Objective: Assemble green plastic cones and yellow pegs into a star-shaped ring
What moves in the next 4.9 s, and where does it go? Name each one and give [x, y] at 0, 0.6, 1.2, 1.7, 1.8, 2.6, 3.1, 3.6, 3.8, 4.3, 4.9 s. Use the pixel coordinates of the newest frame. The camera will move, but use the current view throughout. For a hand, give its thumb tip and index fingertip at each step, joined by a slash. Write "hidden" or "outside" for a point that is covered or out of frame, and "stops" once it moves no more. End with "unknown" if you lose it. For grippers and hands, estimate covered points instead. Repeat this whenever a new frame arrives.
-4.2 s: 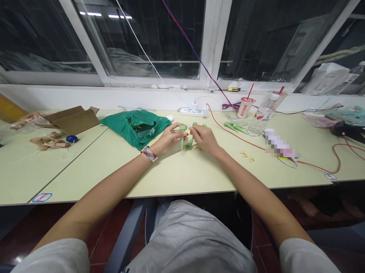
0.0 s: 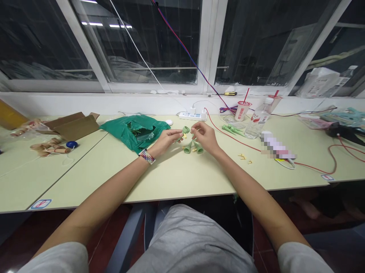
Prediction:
green plastic cone: [184, 133] [187, 136] [181, 137] [184, 142] [184, 142] [183, 141] [185, 143] [185, 143] [184, 142] stops
green plastic cone: [227, 127] [227, 127] [227, 127] [227, 127] [227, 127] [227, 127] [227, 127] [227, 127] [227, 127] [222, 123] [217, 119]
left hand: [185, 135]/[186, 134] [184, 133]/[184, 132] [181, 134]/[183, 133] [180, 141]/[185, 142] [181, 141]/[185, 142] [181, 143]/[184, 140] [181, 143]/[184, 143] [181, 143]/[184, 143] [179, 142]/[183, 142] [175, 134]/[179, 135] [173, 120]/[176, 120]
right hand: [190, 131]/[191, 130] [188, 139]/[187, 134] [186, 139]/[183, 135] [205, 125]/[204, 124] [204, 125]/[203, 124] [203, 126]/[202, 125] [204, 127]/[201, 126] [206, 127]/[203, 126] [211, 127]/[209, 125] [227, 128]/[225, 123] [215, 123]/[215, 116]

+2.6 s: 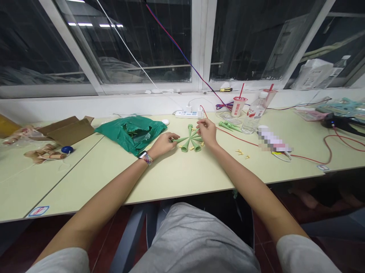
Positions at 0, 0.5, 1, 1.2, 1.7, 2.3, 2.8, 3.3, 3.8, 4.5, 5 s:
green plastic cone: [224, 124] [224, 124] [224, 124] [224, 124] [218, 121] [213, 117] [165, 109] [151, 117] [144, 106] [154, 104] [152, 99]
small yellow peg: hidden hidden hidden hidden hidden hidden [150, 151] [150, 151] [150, 151] [149, 151] [158, 104]
left hand: [178, 142]/[181, 139] [178, 142]/[182, 141] [178, 142]/[181, 142] [176, 141]/[180, 141] [171, 133]/[176, 134] [168, 119]/[171, 119] [168, 103]/[167, 104] [156, 100]/[157, 102] [150, 97]/[154, 99] [156, 101]/[160, 94] [157, 97]/[155, 90]
right hand: [199, 124]/[198, 123] [200, 125]/[198, 124] [202, 125]/[199, 124] [208, 124]/[205, 122] [223, 124]/[221, 120] [211, 120]/[211, 113] [165, 112]/[169, 109] [155, 127]/[159, 131] [149, 141]/[153, 143] [152, 152]/[147, 151] [156, 108]/[154, 101]

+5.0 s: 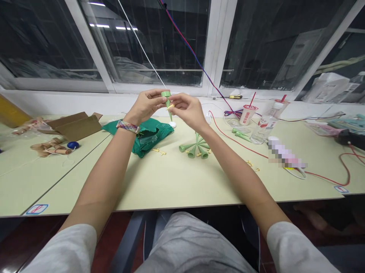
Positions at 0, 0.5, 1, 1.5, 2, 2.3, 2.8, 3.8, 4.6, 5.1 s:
green plastic cone: [168, 102] [172, 105] [176, 107] [177, 106] [183, 113] [185, 116] [184, 115] [187, 114] [191, 117] [192, 122]
small yellow peg: [171, 107] [176, 103] [179, 104] [180, 103] [187, 112] [190, 114] [189, 113] [193, 112] [198, 118] [198, 121]
small yellow peg: [249, 163] [249, 163] [249, 163] [249, 163] [249, 163] [249, 163] [244, 156] [197, 113] [200, 119] [199, 123]
left hand: [169, 99]/[168, 93] [174, 104]/[172, 98] [179, 104]/[172, 100] [181, 104]/[173, 100] [189, 114]/[187, 106] [191, 116]/[189, 109] [190, 115]/[188, 108] [195, 115]/[193, 108] [198, 123]/[196, 114] [198, 125]/[197, 117]
right hand: [168, 110]/[166, 103] [173, 100]/[177, 99] [174, 101]/[181, 103] [175, 101]/[183, 102] [202, 123]/[203, 119] [245, 155]/[243, 153] [245, 155]/[242, 156] [196, 113]/[197, 113] [202, 110]/[201, 122] [201, 119]/[201, 124]

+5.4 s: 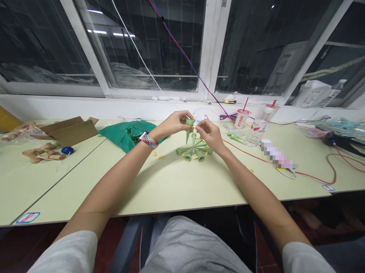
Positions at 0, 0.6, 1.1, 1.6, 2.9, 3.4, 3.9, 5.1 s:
green plastic cone: [189, 127] [192, 129] [195, 134] [196, 133] [182, 140] [180, 139] [181, 143] [182, 145]
left hand: [196, 131]/[195, 123] [198, 129]/[196, 124] [202, 132]/[200, 129] [202, 131]/[198, 127] [185, 139]/[179, 137] [181, 141]/[174, 139] [181, 145]/[174, 143] [180, 145]/[179, 143]
right hand: [198, 124]/[198, 131] [197, 125]/[200, 133] [199, 126]/[202, 134] [200, 124]/[202, 134] [204, 124]/[205, 135] [203, 127]/[203, 137] [200, 130]/[201, 139] [200, 131]/[201, 140]

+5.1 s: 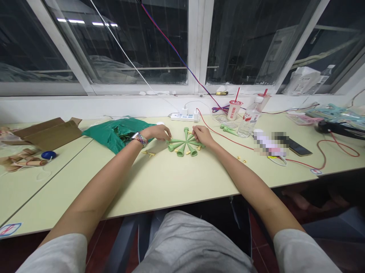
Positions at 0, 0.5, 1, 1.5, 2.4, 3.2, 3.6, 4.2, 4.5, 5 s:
green plastic cone: [226, 129] [226, 129] [226, 129] [225, 129] [152, 106] [159, 105] [178, 120] [182, 124] stops
small yellow peg: [151, 155] [151, 155] [151, 155] [151, 155] [151, 155] [162, 150] [189, 120] stops
left hand: [172, 142]/[171, 139] [170, 144]/[170, 141] [170, 141]/[170, 140] [171, 142]/[172, 141] [156, 99]/[160, 100] [161, 106]/[163, 101] [180, 119]/[182, 114] [183, 124]/[182, 119] [183, 124]/[183, 119] [186, 122]/[184, 118]
right hand: [191, 125]/[193, 135] [192, 126]/[193, 135] [216, 125]/[216, 124] [230, 133]/[228, 129] [160, 142]/[160, 143] [160, 153]/[156, 152] [188, 122]/[191, 118] stops

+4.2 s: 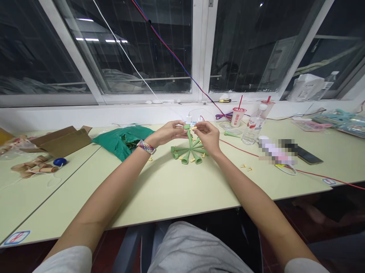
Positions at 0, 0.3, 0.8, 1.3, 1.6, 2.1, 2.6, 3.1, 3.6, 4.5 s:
small yellow peg: [193, 129] [193, 129] [195, 129] [196, 128] [196, 126] [195, 128] [196, 130] [194, 130] [196, 132] [198, 138]
small yellow peg: [243, 166] [243, 166] [243, 166] [243, 166] [243, 166] [243, 166] [243, 166] [243, 166] [244, 165] [202, 140]
left hand: [188, 132]/[187, 127] [189, 131]/[188, 126] [191, 130]/[189, 126] [195, 132]/[191, 125] [194, 130]/[191, 124] [192, 130]/[188, 128] [195, 131]/[191, 127] [194, 129]/[190, 125] [196, 135]/[193, 127] [196, 140]/[195, 133]
right hand: [194, 129]/[196, 126] [193, 129]/[196, 126] [194, 128]/[197, 126] [195, 129]/[198, 127] [196, 127]/[198, 125] [194, 128]/[196, 128] [195, 129]/[196, 129] [198, 133]/[200, 132] [247, 165]/[244, 166] [202, 140]/[202, 140]

